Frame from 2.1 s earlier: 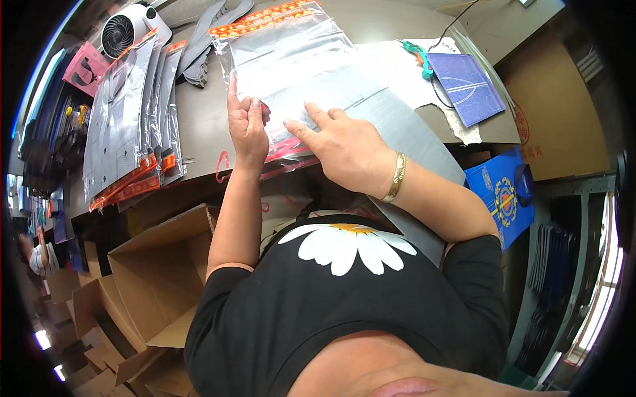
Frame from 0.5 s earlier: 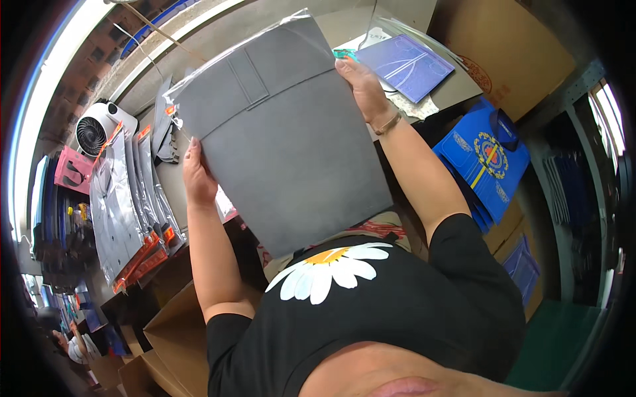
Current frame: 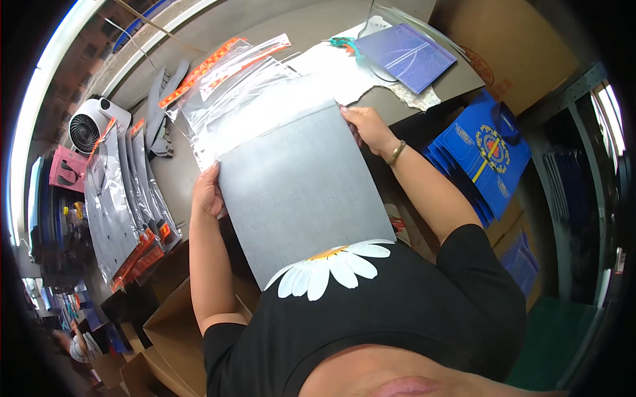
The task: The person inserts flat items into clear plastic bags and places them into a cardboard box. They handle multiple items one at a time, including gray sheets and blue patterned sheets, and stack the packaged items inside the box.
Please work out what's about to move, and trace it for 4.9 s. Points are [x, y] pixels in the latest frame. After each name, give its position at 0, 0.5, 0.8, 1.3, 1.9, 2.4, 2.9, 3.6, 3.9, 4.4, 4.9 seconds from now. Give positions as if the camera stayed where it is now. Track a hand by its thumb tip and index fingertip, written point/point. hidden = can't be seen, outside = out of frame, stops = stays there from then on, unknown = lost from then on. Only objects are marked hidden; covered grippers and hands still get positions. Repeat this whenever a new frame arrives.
gray folded paper garment sheet: [296, 179] [297, 170] [297, 181] [295, 186] [302, 181] [266, 104] [261, 112] [259, 112] [259, 112] [264, 118] [271, 128]
clear plastic bag with orange header: [263, 99] [273, 94] [274, 98] [275, 125] [298, 171] [262, 107] [258, 114] [256, 115] [257, 109] [265, 118] [273, 128]
blue jeans-patterned sheet: [405, 57] [405, 57] [405, 57] [405, 57] [405, 57] [402, 52] [356, 97] [352, 173] [360, 163] [279, 103] [264, 95]
red adhesive backing strip: hidden hidden hidden hidden hidden [304, 172] [275, 187] [275, 187] [275, 187] [275, 187] [309, 170]
left hand: [216, 162]/[225, 161] [205, 140]/[218, 134] [214, 143]/[218, 137] [213, 184]/[218, 170] [268, 253]/[264, 237] [223, 160]/[217, 146] [274, 166]/[265, 134] [255, 131]/[259, 128] [262, 136]/[265, 127] [270, 142]/[276, 130] [277, 167]/[275, 145]
right hand: [342, 109]/[344, 127] [339, 75]/[327, 82] [345, 100]/[351, 110] [357, 109]/[352, 117] [373, 214]/[365, 214] [396, 84]/[399, 79] [386, 144]/[385, 139] [409, 195]/[394, 187] [411, 185]/[399, 188] [324, 142]/[311, 135] [370, 130]/[366, 126]

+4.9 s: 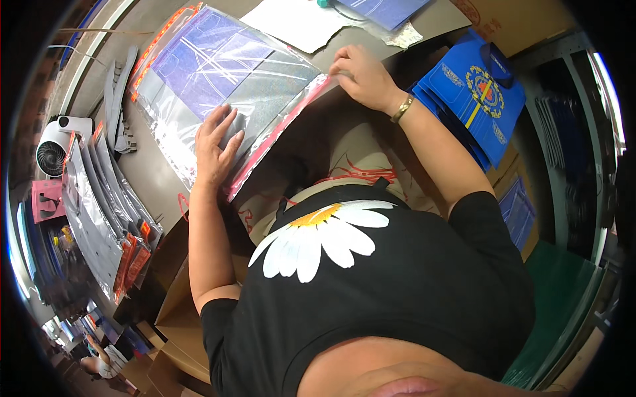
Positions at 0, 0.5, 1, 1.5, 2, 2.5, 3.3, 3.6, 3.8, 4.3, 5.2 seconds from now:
gray folded paper garment sheet: [229, 94] [229, 94] [222, 102] [219, 98] [224, 98] [222, 95] [213, 71] [215, 72] [246, 156] [93, 220] [106, 216]
clear plastic bag with orange header: [229, 94] [228, 94] [227, 99] [221, 95] [226, 96] [224, 93] [219, 68] [216, 64] [244, 150] [93, 218] [108, 219]
blue jeans-patterned sheet: [212, 62] [212, 62] [206, 75] [204, 74] [208, 65] [207, 65] [196, 53] [178, 63] [217, 163] [94, 244] [97, 245]
open cardboard box: [181, 328] [181, 328] [181, 328] [181, 328] [181, 328] [181, 328] [181, 328] [181, 328] [181, 328] [181, 328] [267, 309]
red adhesive backing strip: [278, 132] [311, 134] [368, 148] hidden hidden hidden hidden hidden hidden hidden hidden
left hand: [242, 136]/[236, 112] [249, 141]/[242, 112] [235, 198]/[234, 172] [198, 185]/[201, 182] [214, 187]/[212, 171] [204, 177]/[204, 170] [207, 172]/[174, 161] [110, 243]/[116, 213] [122, 279]/[120, 244] [99, 287]/[98, 286] [300, 357]/[301, 358]
right hand: [342, 76]/[336, 73] [342, 146]/[346, 143] [383, 150]/[398, 152] [334, 162]/[343, 159] [329, 138]/[342, 139] [322, 144]/[331, 146] [292, 34]/[278, 46] outside outside [76, 140]/[80, 189] [134, 177]/[139, 167]

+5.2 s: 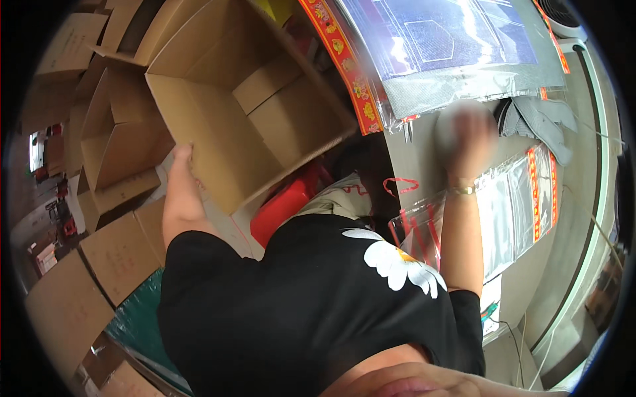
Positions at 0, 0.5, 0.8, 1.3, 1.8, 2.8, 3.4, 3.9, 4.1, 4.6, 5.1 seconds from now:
gray folded paper garment sheet: [462, 40] [462, 40] [462, 40] [462, 40] [462, 40] [461, 43] [465, 61] [518, 18] [490, 68] outside outside
clear plastic bag with orange header: [457, 40] [457, 40] [457, 40] [457, 40] [457, 40] [461, 43] [465, 60] [518, 16] [490, 67] outside outside
blue jeans-patterned sheet: [447, 28] [447, 28] [447, 28] [447, 28] [447, 28] [455, 37] [451, 58] [492, 45] [444, 77] [487, 41] [380, 18]
stack of bagged gray paper garments: [452, 65] [452, 65] [452, 65] [452, 65] [452, 65] [452, 47] [466, 67] [527, 15] [532, 54] outside [377, 7]
open cardboard box: [248, 104] [241, 129] [237, 127] [232, 121] [213, 95] stops
left hand: [190, 143]/[188, 140] [209, 185]/[206, 185] [231, 186]/[229, 185] [237, 174]/[239, 174] [229, 157]/[195, 169] outside outside unknown
right hand: [477, 117]/[479, 111] [456, 109]/[472, 102] [455, 114]/[473, 107] [454, 123]/[473, 111] [447, 109]/[472, 102] [516, 106]/[505, 96] [523, 123]/[507, 114] [576, 129]/[568, 125] [567, 130]/[560, 127] [594, 80]/[581, 69] outside

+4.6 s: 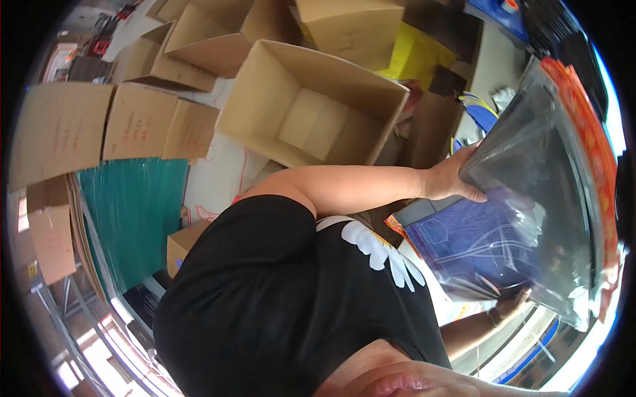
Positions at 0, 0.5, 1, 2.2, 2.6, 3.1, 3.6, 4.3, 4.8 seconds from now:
gray folded paper garment sheet: [517, 218] [454, 161] [402, 152] [357, 156] [356, 157] [347, 156] [355, 152] [357, 147] [340, 141]
clear plastic bag with orange header: [517, 218] [454, 161] [402, 152] [358, 156] [357, 157] [348, 155] [357, 152] [358, 147] [341, 141]
blue jeans-patterned sheet: [477, 243] [447, 189] [397, 155] [353, 162] [351, 162] [342, 161] [351, 157] [348, 152] [333, 147]
stack of bagged gray paper garments: [527, 213] [454, 166] [397, 170] [354, 160] [353, 161] [344, 159] [352, 155] [357, 154] [343, 147]
open cardboard box: [310, 109] [310, 109] [310, 109] [310, 109] [310, 109] [310, 109] [310, 109] [404, 212] [399, 211]
left hand: [483, 207]/[490, 148] [420, 130]/[420, 140] [378, 130]/[380, 138] [329, 204]/[342, 173] [319, 193]/[331, 164] [319, 196]/[332, 169] [333, 193]/[348, 168] [375, 197]/[378, 192] [370, 176]/[374, 171]
right hand: [528, 290]/[530, 277] [506, 164]/[496, 158] [438, 163]/[427, 167] [398, 181]/[385, 185] [388, 171]/[377, 174] [406, 160]/[390, 159] [388, 178]/[380, 188] [436, 297]/[458, 290] [419, 305]/[426, 298]

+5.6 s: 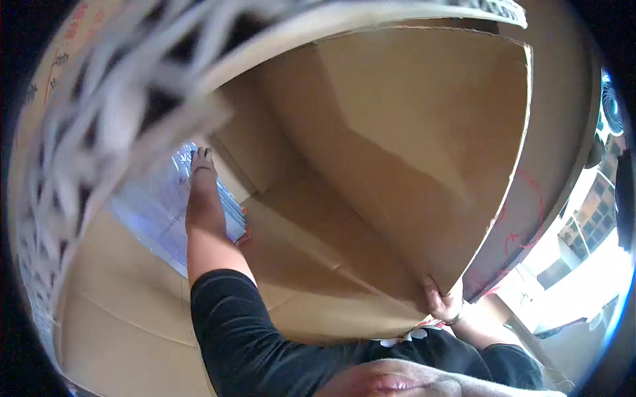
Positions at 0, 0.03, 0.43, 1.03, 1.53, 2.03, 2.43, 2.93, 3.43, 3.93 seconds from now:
gray folded paper garment sheet: [159, 208] [161, 208] hidden hidden hidden hidden hidden hidden hidden [180, 202]
clear plastic bag with orange header: [159, 208] [161, 208] hidden hidden hidden hidden hidden hidden hidden [180, 202]
blue jeans-patterned sheet: [164, 226] [164, 228] hidden hidden hidden hidden hidden hidden hidden [179, 222]
stack of bagged gray paper garments: [174, 203] [176, 203] hidden hidden hidden hidden hidden hidden hidden [186, 195]
open cardboard box: [288, 203] [288, 202] [279, 212] [320, 229] [320, 224] [321, 217] [326, 212] [310, 217] [280, 212] [281, 228]
left hand: [211, 168]/[209, 154] [211, 167]/[209, 154] [211, 165]/[209, 155] [213, 161]/[211, 151] [215, 165]/[210, 155] [219, 161]/[214, 152] [223, 159]/[218, 151] [249, 188]/[241, 178] [265, 205]/[256, 195] [279, 212]/[272, 195]
right hand: [431, 281]/[425, 274] [432, 278]/[427, 273] [432, 274]/[427, 266] [433, 281]/[429, 267] [432, 281]/[428, 267] [434, 284]/[429, 272] [431, 287]/[427, 274] [434, 283]/[429, 268] [436, 288]/[431, 271] [417, 277]/[418, 250]

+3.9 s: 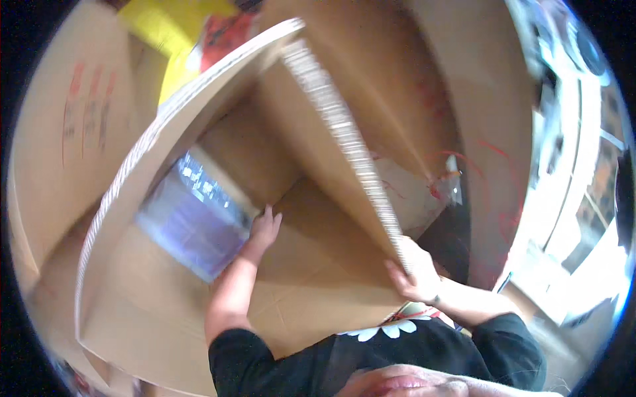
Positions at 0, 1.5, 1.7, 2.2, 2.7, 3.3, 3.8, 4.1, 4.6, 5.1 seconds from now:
open cardboard box: [248, 218] hidden hidden hidden hidden [128, 233] stops
red plastic stool: hidden [390, 324] [360, 309] [350, 326] hidden hidden hidden hidden hidden hidden
bright blue paper garment with gold emblem: hidden [458, 332] [458, 332] [458, 332] [458, 332] [458, 332] [458, 332] [458, 332] [458, 333] [497, 335]
left hand: [280, 221]/[273, 207] [366, 136]/[362, 102] [401, 125]/[399, 97] [429, 163]/[426, 134] [412, 211]/[407, 187] [364, 234]/[360, 217] [450, 298]/[452, 286] [468, 328]/[476, 326] [464, 335]/[474, 336] [498, 343]/[504, 338]
right hand: [392, 266]/[386, 237] [404, 308]/[396, 308] [364, 311]/[359, 311] [370, 287]/[363, 287] [365, 284]/[360, 282] [385, 276]/[383, 271] [410, 323]/[405, 322] [410, 346]/[405, 345] [447, 351]/[445, 349] [484, 349]/[490, 347]

